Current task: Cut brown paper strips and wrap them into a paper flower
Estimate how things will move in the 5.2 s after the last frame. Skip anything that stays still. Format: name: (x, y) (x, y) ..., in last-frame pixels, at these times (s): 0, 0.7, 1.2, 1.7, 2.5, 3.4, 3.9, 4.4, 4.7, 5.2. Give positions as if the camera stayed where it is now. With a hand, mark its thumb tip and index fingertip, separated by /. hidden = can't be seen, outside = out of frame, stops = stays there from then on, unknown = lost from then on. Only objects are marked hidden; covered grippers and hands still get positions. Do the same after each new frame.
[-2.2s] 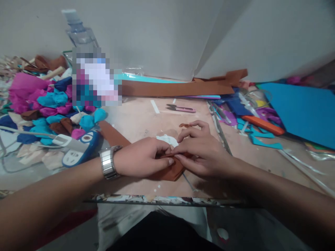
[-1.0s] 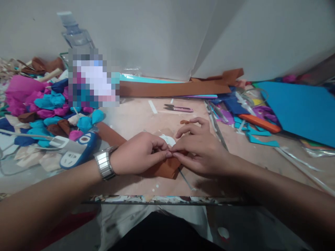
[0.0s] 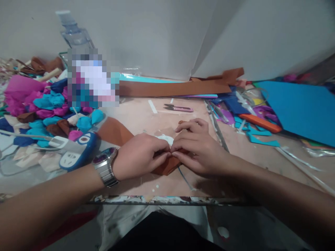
brown crepe paper strip with twisted edge: (169, 165) (171, 165) (173, 166) (173, 166) (176, 167) (174, 167) (173, 166) stops
left hand: (169, 154)/(163, 159) (168, 156)/(162, 161) (170, 154)/(165, 158) (173, 155)/(167, 159) (174, 160)/(169, 166) (174, 158)/(163, 168) (174, 159)/(162, 167) (166, 158)/(165, 165) (168, 158)/(166, 165) (173, 152)/(166, 163)
right hand: (176, 149)/(173, 153) (177, 154)/(175, 157) (179, 152)/(177, 156) (177, 151)/(175, 157) (177, 153)/(175, 160) (176, 154)/(176, 157) (176, 152)/(174, 154) (177, 150)/(174, 155) (177, 151)/(174, 156) (178, 149)/(173, 152)

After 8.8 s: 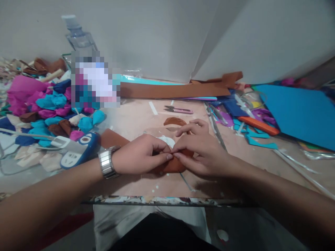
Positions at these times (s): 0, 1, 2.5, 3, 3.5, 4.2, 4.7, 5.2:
left hand: (172, 156)/(164, 165) (174, 152)/(166, 162) (173, 154)/(168, 161) (175, 157)/(164, 167) (167, 159)/(167, 166) (172, 153)/(168, 162) (171, 153)/(165, 160) (171, 153)/(164, 158)

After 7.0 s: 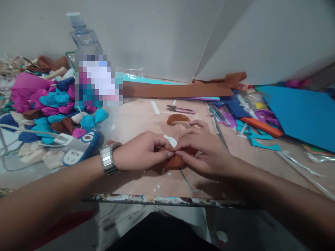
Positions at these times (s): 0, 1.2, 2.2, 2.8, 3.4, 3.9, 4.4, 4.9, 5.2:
brown crepe paper strip with twisted edge: (174, 162) (174, 160) (175, 160) (175, 160) (176, 162) (175, 164) (168, 168) (169, 165) (170, 164)
left hand: (174, 154)/(169, 163) (175, 150)/(168, 155) (173, 151)/(171, 153) (174, 152)/(170, 156) (177, 154)/(169, 161) (175, 157)/(168, 165) (172, 156)/(169, 163) (178, 149)/(168, 159) (176, 150)/(169, 158)

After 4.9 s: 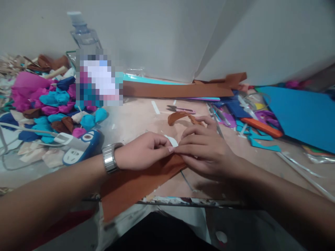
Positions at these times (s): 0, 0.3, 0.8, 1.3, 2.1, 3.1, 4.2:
left hand: (178, 149)/(168, 159) (176, 150)/(169, 158) (173, 149)/(167, 155) (173, 152)/(169, 155) (175, 155)/(168, 157) (173, 150)/(169, 159) (170, 157)/(170, 159)
right hand: (181, 151)/(174, 155) (180, 148)/(176, 150) (179, 147)/(177, 150) (181, 150)/(180, 154) (183, 152)/(182, 157) (178, 150)/(176, 150) (180, 150)/(172, 151)

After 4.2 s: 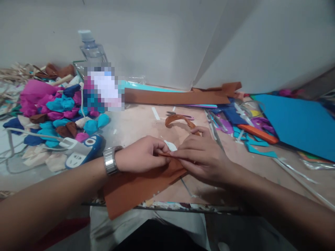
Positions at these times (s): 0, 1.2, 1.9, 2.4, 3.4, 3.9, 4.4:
left hand: (169, 162)/(170, 164) (172, 156)/(172, 160) (172, 156)/(168, 159) (174, 157)/(169, 160) (174, 158)/(168, 164) (167, 160)/(172, 163) (175, 163)/(170, 163)
right hand: (179, 156)/(171, 156) (178, 152)/(176, 155) (181, 155)/(178, 161) (180, 154)/(179, 159) (177, 155)/(176, 156) stops

